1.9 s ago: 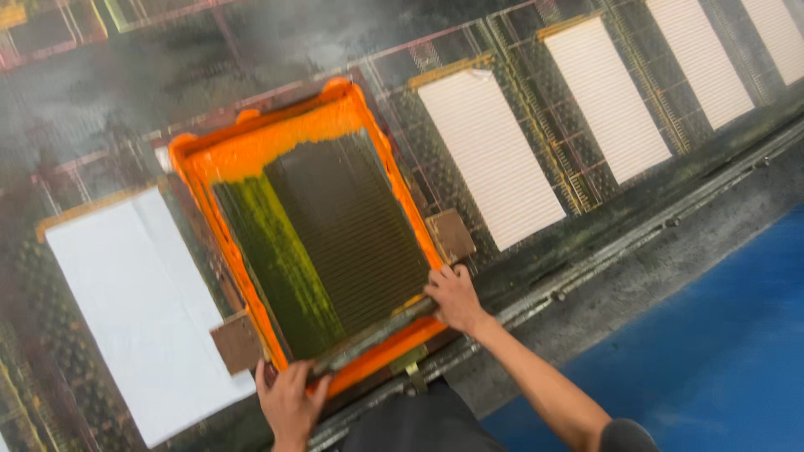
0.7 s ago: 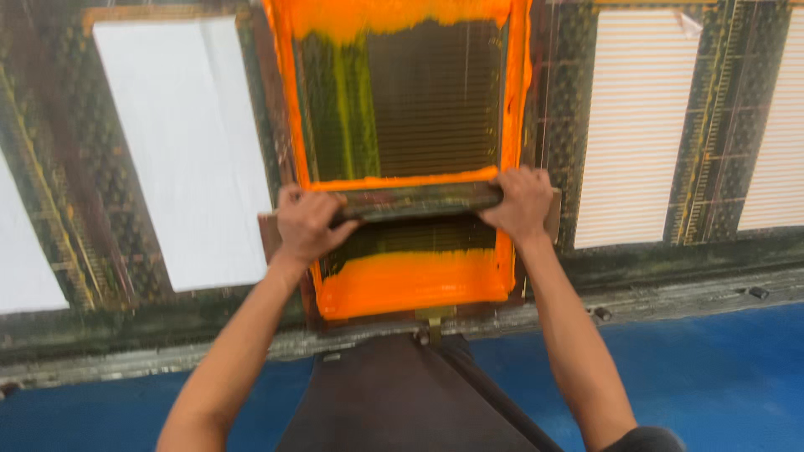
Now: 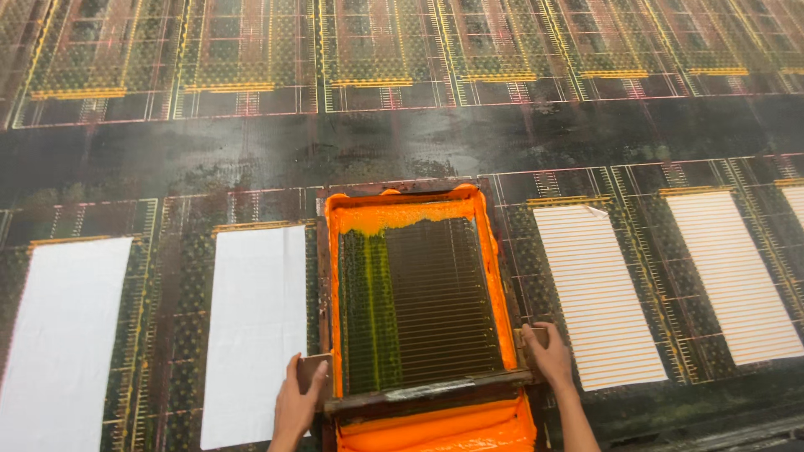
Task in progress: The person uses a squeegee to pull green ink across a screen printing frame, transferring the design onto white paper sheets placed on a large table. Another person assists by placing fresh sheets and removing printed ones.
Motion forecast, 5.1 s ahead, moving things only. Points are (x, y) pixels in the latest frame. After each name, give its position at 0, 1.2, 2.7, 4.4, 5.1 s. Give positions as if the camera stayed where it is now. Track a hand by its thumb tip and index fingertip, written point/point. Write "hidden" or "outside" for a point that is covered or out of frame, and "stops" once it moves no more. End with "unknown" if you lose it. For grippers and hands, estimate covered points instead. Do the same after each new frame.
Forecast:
wooden screen printing frame with orange ink: (421, 320) (426, 338) (468, 233) (341, 330) (333, 331)
long wooden squeegee: (430, 393) (446, 412) (485, 172) (349, 406) (346, 413)
right hand: (526, 327)/(532, 328) (527, 358)/(536, 348) (555, 199)/(560, 189) (445, 349)/(454, 351) (385, 422)/(405, 381)

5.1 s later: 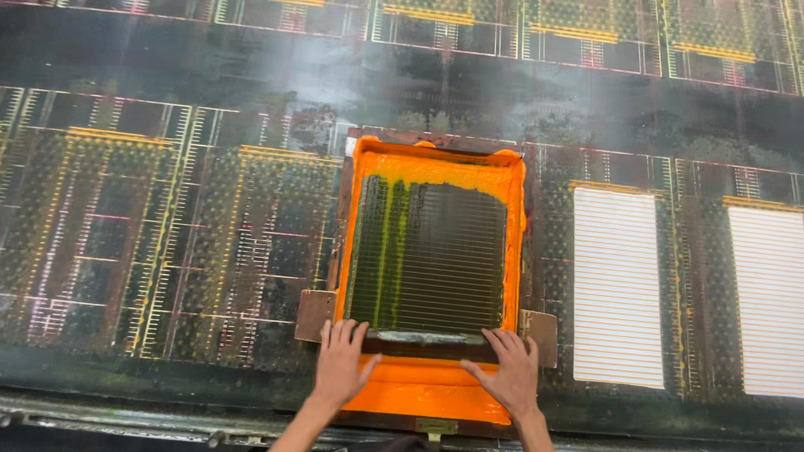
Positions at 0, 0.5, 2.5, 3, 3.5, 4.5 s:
wooden screen printing frame with orange ink: (430, 276) (430, 276) (442, 278) (446, 292) (466, 278) (466, 278)
long wooden squeegee: (425, 343) (419, 383) (446, 353) (445, 364) (470, 350) (470, 350)
left hand: (383, 354)/(367, 324) (371, 393)/(363, 372) (270, 294)/(275, 281) unknown
right hand: (461, 362)/(482, 330) (498, 402)/(483, 382) (569, 296)/(578, 325) (563, 315)/(549, 315) (601, 402)/(629, 397) (646, 448)/(665, 432)

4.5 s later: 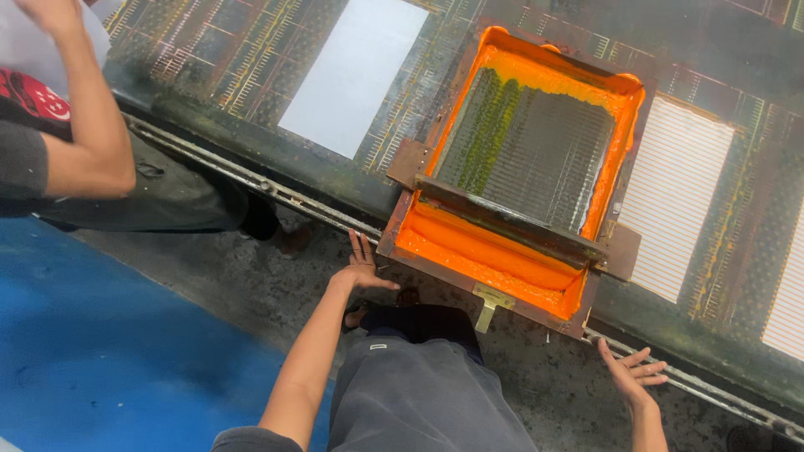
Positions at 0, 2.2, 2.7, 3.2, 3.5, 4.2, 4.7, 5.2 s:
left hand: (398, 288)/(365, 239) (404, 283)/(370, 234) (402, 285)/(366, 234) (399, 284)/(364, 236) (400, 284)/(361, 237) (380, 285)/(357, 235) (386, 283)/(363, 241) (402, 283)/(375, 235)
right hand: (646, 399)/(674, 380) (675, 393)/(644, 337) (604, 334)/(642, 344) (606, 334)/(641, 345) (599, 337)/(633, 350) (605, 338)/(638, 347) (603, 333)/(638, 342) (617, 335)/(649, 346)

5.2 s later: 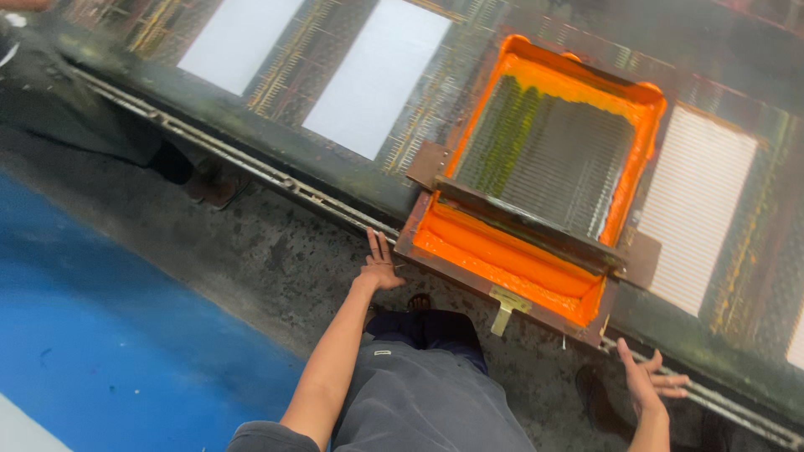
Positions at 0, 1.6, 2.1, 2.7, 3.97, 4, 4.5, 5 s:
wooden screen printing frame with orange ink: (538, 178) (538, 178) (539, 177) (503, 111) (524, 177) (525, 177) (530, 186) (538, 181)
long wooden squeegee: (528, 227) (528, 227) (527, 216) (470, 143) (502, 181) (503, 180) (509, 182) (532, 175)
left hand: (408, 282)/(382, 235) (387, 244)/(376, 219) (444, 161)/(423, 159) (407, 109)/(387, 117) (429, 159)/(423, 150) (430, 158)/(423, 151) (433, 157)/(427, 153) (440, 149)/(432, 138)
right hand: (624, 340)/(657, 354) (682, 362)/(684, 372) (662, 258)/(653, 279) (633, 198)/(621, 225) (688, 259)/(667, 263) (687, 258)/(667, 262) (687, 254)/(666, 264) (688, 246)/(668, 257)

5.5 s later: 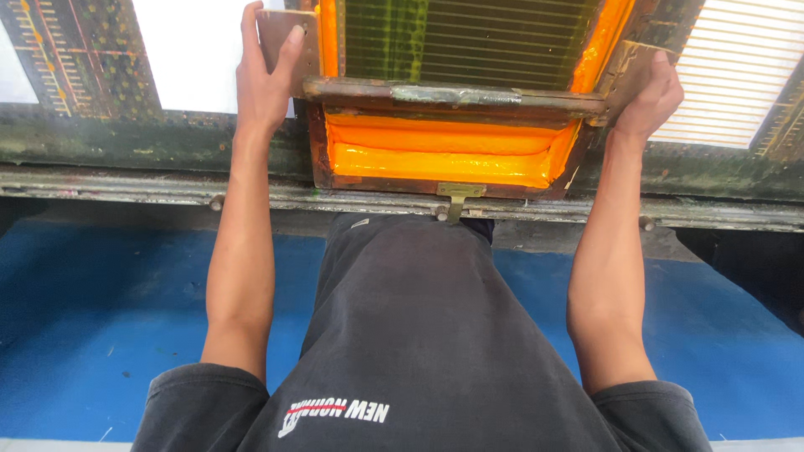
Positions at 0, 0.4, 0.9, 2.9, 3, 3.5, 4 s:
wooden screen printing frame with orange ink: (462, 19) (482, 53) (489, 44) stops
long wooden squeegee: (455, 99) (466, 121) (462, 106) outside (485, 46) (477, 89) outside
left hand: (295, 40)/(266, 9) (335, 55)/(301, 28) (393, 124)/(383, 89) outside (423, 43)/(405, 34) (400, 109)/(394, 97) (433, 9)/outside
right hand: (664, 57)/(652, 85) (661, 98)/(645, 124) (507, 126)/(536, 93) unknown

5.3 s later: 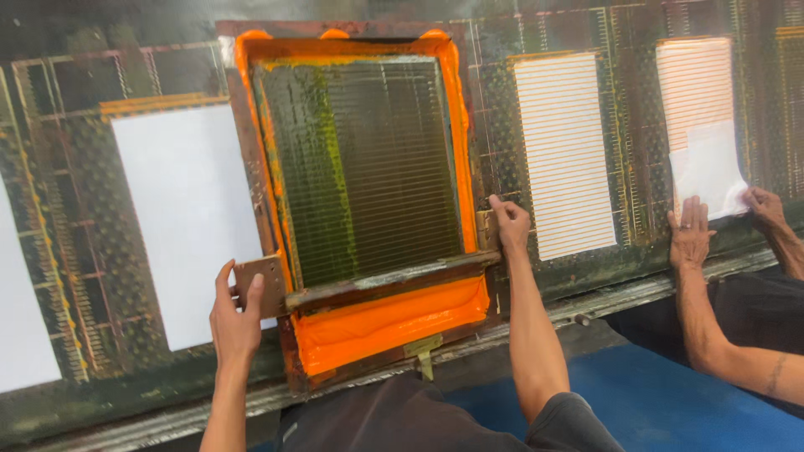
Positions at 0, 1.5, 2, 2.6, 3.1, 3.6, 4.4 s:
wooden screen printing frame with orange ink: (364, 195) (361, 163) (361, 163) (361, 163) (361, 163) (359, 166) (366, 168)
long wooden squeegee: (392, 280) (384, 269) (378, 248) (350, 92) (380, 282) (370, 249) (375, 248)
left hand: (263, 274)/(235, 261) (343, 286)/(327, 271) (339, 264)/(329, 254) (302, 112)/(279, 105) (339, 300)/(325, 289) (252, 244)/(221, 236) (249, 244)/(238, 238)
right hand: (489, 197)/(491, 206) (435, 268)/(436, 247) (444, 239)/(433, 224) (395, 101)/(419, 87) (433, 279)/(437, 261) (462, 177)/(469, 179) (478, 179)/(479, 190)

